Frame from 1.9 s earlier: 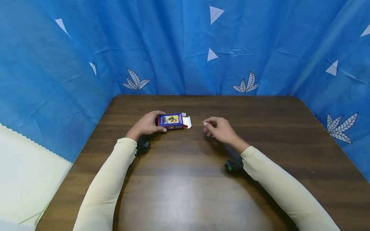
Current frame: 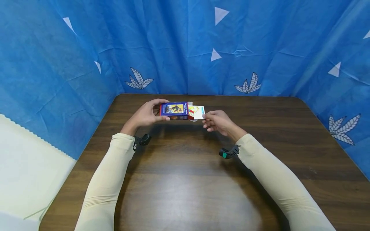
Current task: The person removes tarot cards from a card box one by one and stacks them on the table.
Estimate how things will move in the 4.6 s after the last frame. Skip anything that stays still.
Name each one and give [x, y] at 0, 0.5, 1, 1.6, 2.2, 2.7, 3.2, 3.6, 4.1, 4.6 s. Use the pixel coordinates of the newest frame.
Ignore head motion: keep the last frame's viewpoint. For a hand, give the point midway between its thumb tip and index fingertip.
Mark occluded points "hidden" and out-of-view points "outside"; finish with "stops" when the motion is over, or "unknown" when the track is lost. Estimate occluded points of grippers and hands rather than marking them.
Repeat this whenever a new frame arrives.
tarot card with red and blue figure: [197, 112] [217, 116] [225, 128] [223, 131] [223, 131] [223, 131] [223, 131] [223, 131] hidden hidden
tarot card with pale sky and yellow flowers: hidden hidden hidden hidden [191, 109] [195, 107] [200, 107] [221, 109] [224, 127] [224, 128]
right hand: [203, 117] [224, 109] [228, 118] [212, 109] [191, 116] [198, 114] [210, 110] [226, 100] [227, 117] [222, 111]

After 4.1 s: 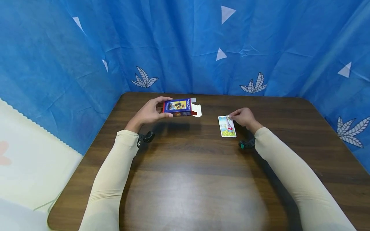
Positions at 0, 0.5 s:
right hand: [231, 117] [226, 110]

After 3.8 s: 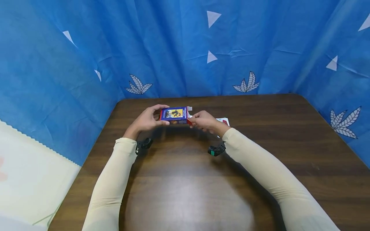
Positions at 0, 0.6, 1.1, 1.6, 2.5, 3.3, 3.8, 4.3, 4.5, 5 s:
purple and yellow tarot card: hidden [189, 114] [193, 114] [200, 112] [220, 126] [216, 132] stops
orange and yellow tarot card: hidden hidden hidden hidden hidden hidden [188, 112] [192, 112] [193, 112] [195, 107]

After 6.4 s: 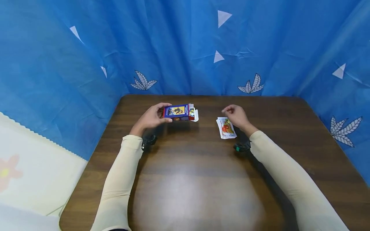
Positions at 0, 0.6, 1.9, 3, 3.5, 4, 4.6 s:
blue and white tarot card: hidden [188, 105] [194, 108] [217, 122] [208, 115] stops

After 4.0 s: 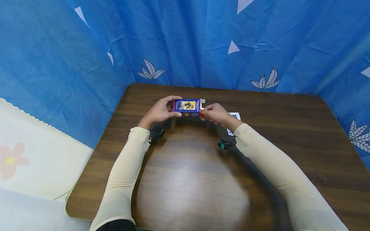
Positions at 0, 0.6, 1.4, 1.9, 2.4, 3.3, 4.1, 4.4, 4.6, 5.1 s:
tarot card with golden wheel: hidden [205, 107] [232, 107] [233, 123] [233, 125] [233, 125] [233, 125] hidden hidden hidden
tarot card with yellow-robed figure: hidden hidden hidden hidden hidden [204, 108] [229, 116] [233, 125] stops
right hand: [201, 114] [212, 111] [237, 100] [237, 115] [216, 106] [209, 114] [235, 108] [238, 115] [237, 114] [201, 111]

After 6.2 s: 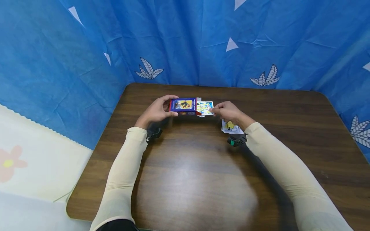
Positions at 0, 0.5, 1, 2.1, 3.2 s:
blue, yellow and black tarot card: [205, 108] [226, 113] [233, 122] stops
white tarot card with diagonal wands: hidden [200, 107] [200, 107] [200, 108] [230, 116]
right hand: [211, 112] [231, 103] [237, 112] [201, 114] [234, 105]

